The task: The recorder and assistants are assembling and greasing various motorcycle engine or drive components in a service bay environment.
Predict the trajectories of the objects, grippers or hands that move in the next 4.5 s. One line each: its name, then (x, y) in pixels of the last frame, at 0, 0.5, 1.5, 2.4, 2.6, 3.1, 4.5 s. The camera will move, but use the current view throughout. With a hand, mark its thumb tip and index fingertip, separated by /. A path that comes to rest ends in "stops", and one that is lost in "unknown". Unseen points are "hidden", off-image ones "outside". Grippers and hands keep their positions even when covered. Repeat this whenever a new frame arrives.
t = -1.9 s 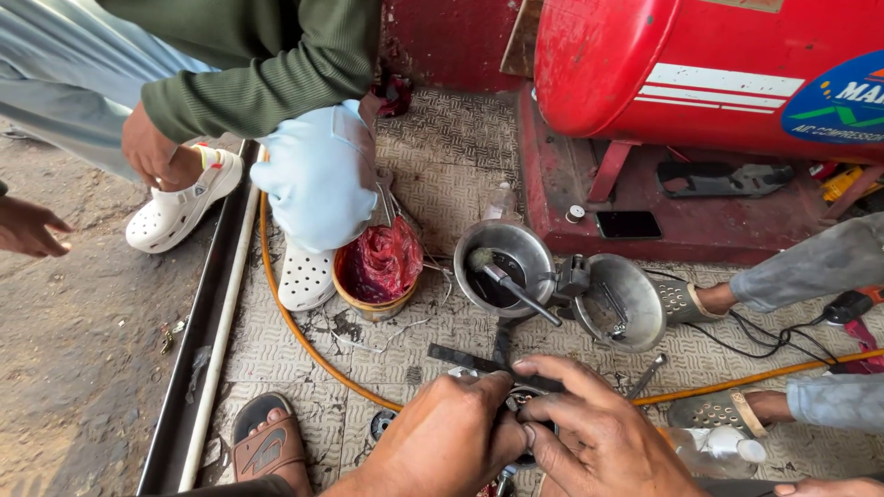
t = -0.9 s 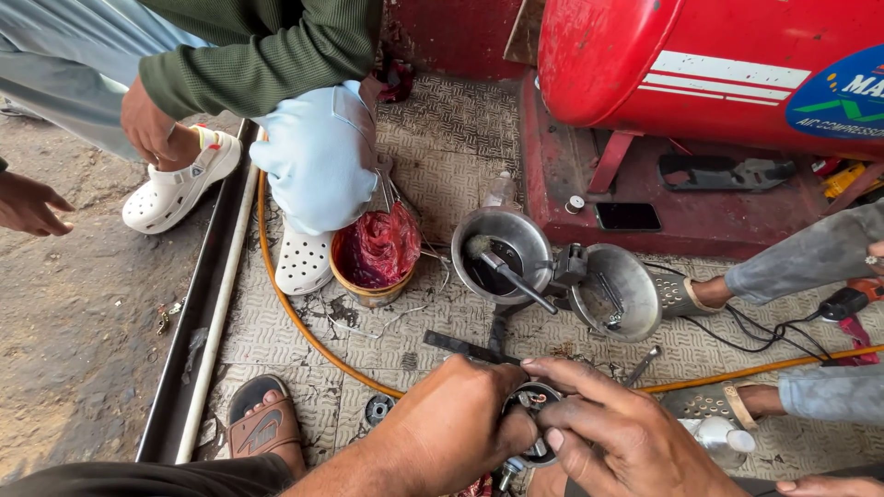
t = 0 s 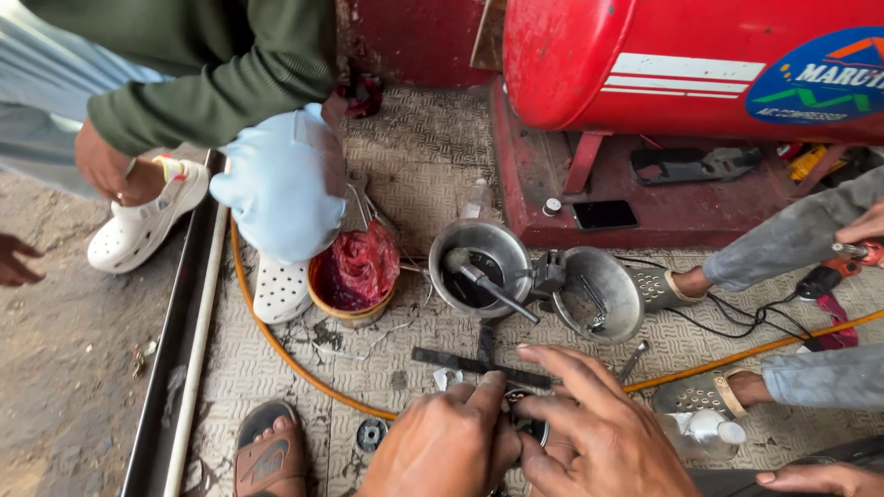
round black metal starter motor housing: (521, 421) (510, 410) (489, 382) (497, 405) (501, 414) (499, 415) outside
left hand: (507, 438)/(491, 374) (492, 430)/(483, 358) (479, 408)/(464, 340) (483, 412)/(465, 397) (488, 420)/(471, 405) (484, 424)/(472, 402) outside
right hand: (534, 447)/(530, 410) (526, 441)/(532, 410) (500, 423)/(502, 390) (517, 428)/(505, 407) (521, 436)/(508, 414) (510, 431)/(507, 415) outside

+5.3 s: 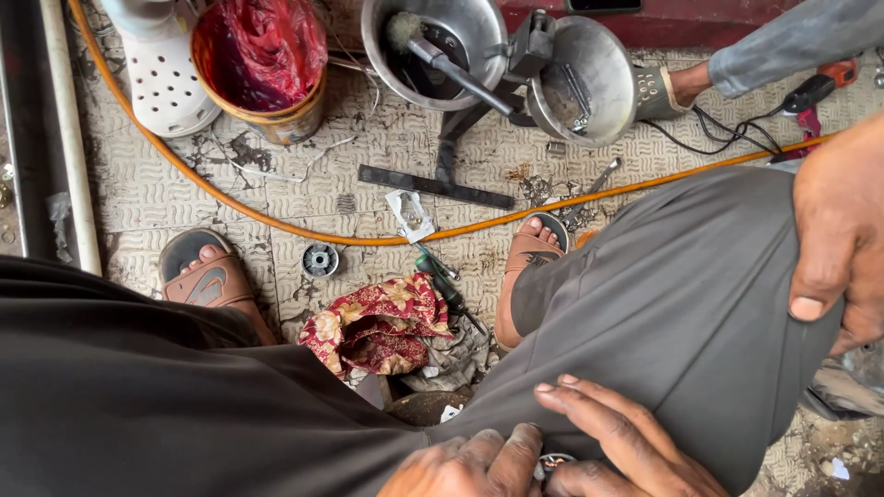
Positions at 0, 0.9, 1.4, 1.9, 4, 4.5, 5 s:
right hand: (568, 493)/(573, 474) (584, 493)/(557, 439) outside/(550, 477) outside/(563, 479) (595, 485)/(569, 427) (568, 472)/(542, 403) outside/(552, 477)

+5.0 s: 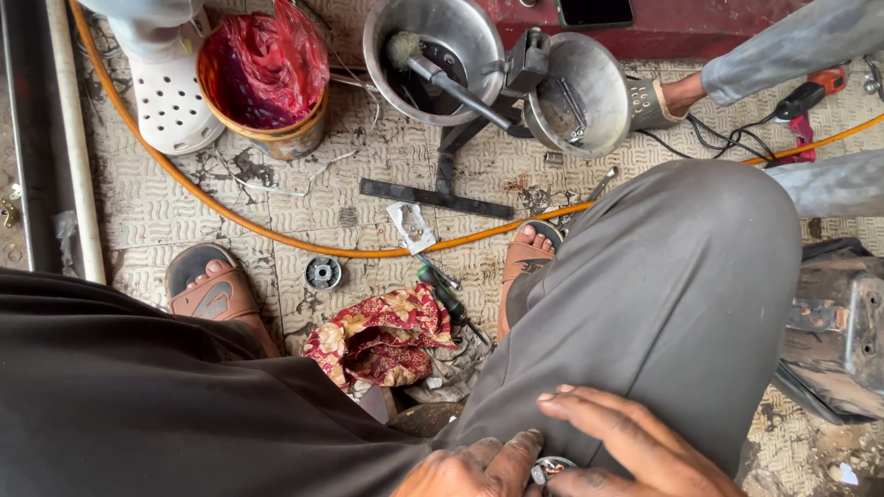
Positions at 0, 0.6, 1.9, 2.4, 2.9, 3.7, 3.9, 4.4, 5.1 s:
round black metal starter motor housing: (551, 474) (562, 476) (571, 372) (542, 378) (535, 379) (522, 379) (539, 402) (546, 470) (548, 474)
left hand: (526, 490)/(528, 436) (529, 468)/(527, 429) unknown
right hand: outside/(557, 479) (588, 483)/(575, 430) (590, 395)/(582, 374) (559, 387)/(562, 356) (557, 394)/(551, 361) (563, 426)/(544, 402) (607, 455)/(569, 428) (587, 487)/(561, 476) outside/(570, 474)

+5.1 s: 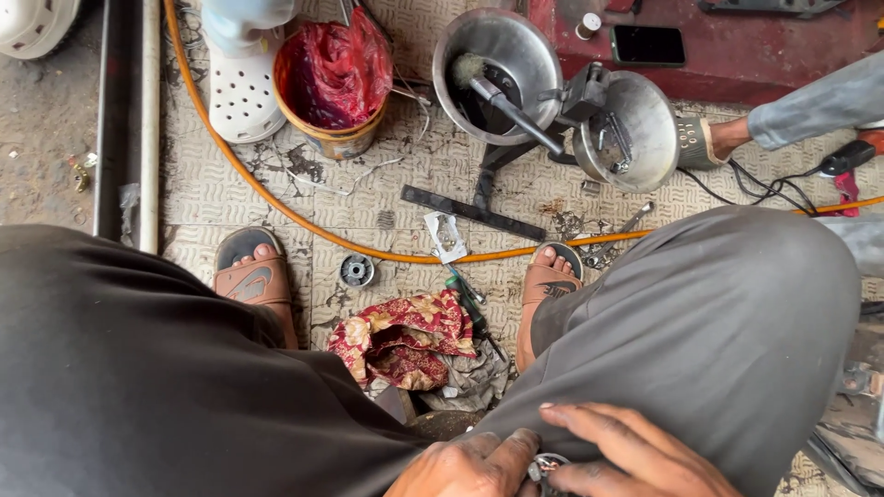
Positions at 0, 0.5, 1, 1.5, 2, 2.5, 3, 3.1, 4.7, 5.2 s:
round black metal starter motor housing: (548, 475) (545, 472) (546, 476) (545, 472) (554, 479) (555, 482) (549, 481) (553, 480) (523, 357) (555, 408)
left hand: (521, 491)/(528, 433) (519, 490)/(529, 439) (521, 487)/(529, 437) (526, 492)/(528, 437) (526, 495)/(535, 440) outside/(537, 444) (532, 494)/(537, 459) (531, 494)/(537, 461) (477, 366)/(475, 327) (514, 406)/(526, 363)
right hand: outside/(570, 476) outside/(569, 489) outside/(567, 495) outside/(560, 489) (590, 490)/(564, 432) outside/(558, 429) outside/(551, 430) outside/(549, 430) (654, 374)/(663, 349) (583, 430)/(559, 385)

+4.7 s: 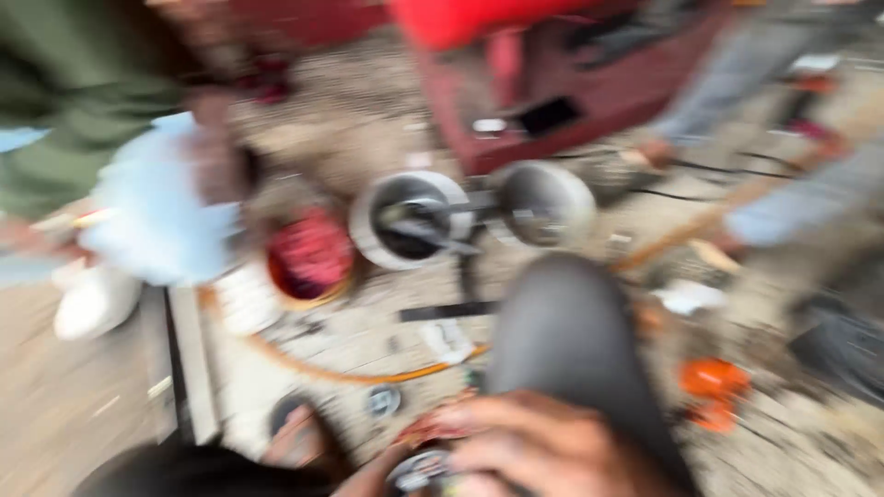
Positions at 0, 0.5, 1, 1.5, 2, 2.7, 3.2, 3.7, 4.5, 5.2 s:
round black metal starter motor housing: (424, 472) outside outside (486, 460) (487, 444) (509, 442) (501, 438) (501, 443) (570, 326) (574, 399)
left hand: (429, 481)/(417, 443) outside/(437, 473) outside/(413, 428) (448, 486)/(423, 429) outside/(468, 439) outside/(501, 442) (485, 472)/(470, 446) (441, 479)/(451, 426) (431, 408)/(433, 396) (343, 365)/(353, 366)
right hand: (466, 471)/(466, 446) outside (457, 491)/(414, 448) (501, 445)/(463, 404) (501, 428)/(464, 390) (518, 424)/(483, 390) (509, 429)/(477, 391) (515, 430)/(480, 390) (584, 308)/(553, 256) (597, 384)/(577, 339)

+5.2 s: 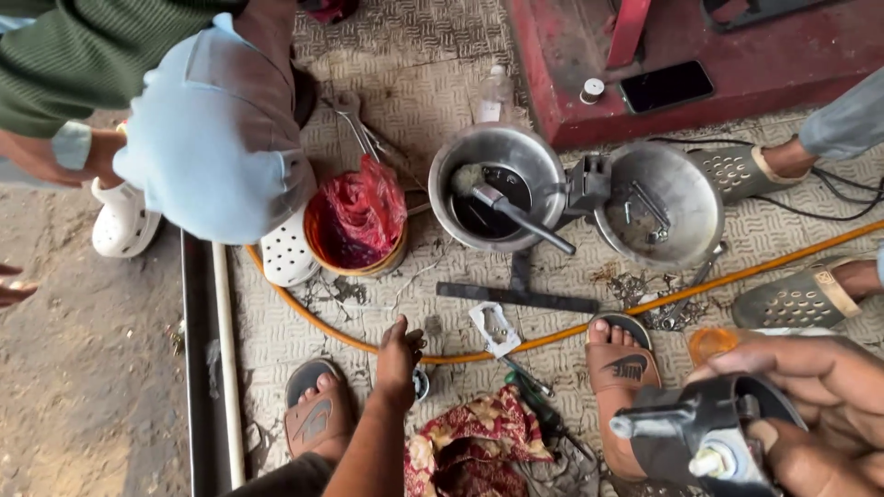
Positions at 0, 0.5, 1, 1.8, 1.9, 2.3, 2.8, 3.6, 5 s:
round black metal starter motor housing: (718, 438) (644, 416) (649, 427) (595, 483) (589, 490) outside outside outside outside
left hand: (401, 320)/(408, 321) (407, 260)/(410, 257) outside/(632, 460) outside outside outside/(547, 493) outside/(559, 487) outside outside
right hand: (757, 429)/(731, 364) (666, 404)/(629, 347) (672, 440)/(658, 401) (604, 473)/(584, 416) (596, 473)/(575, 417) (603, 486)/(567, 429) outside/(573, 453) outside unknown

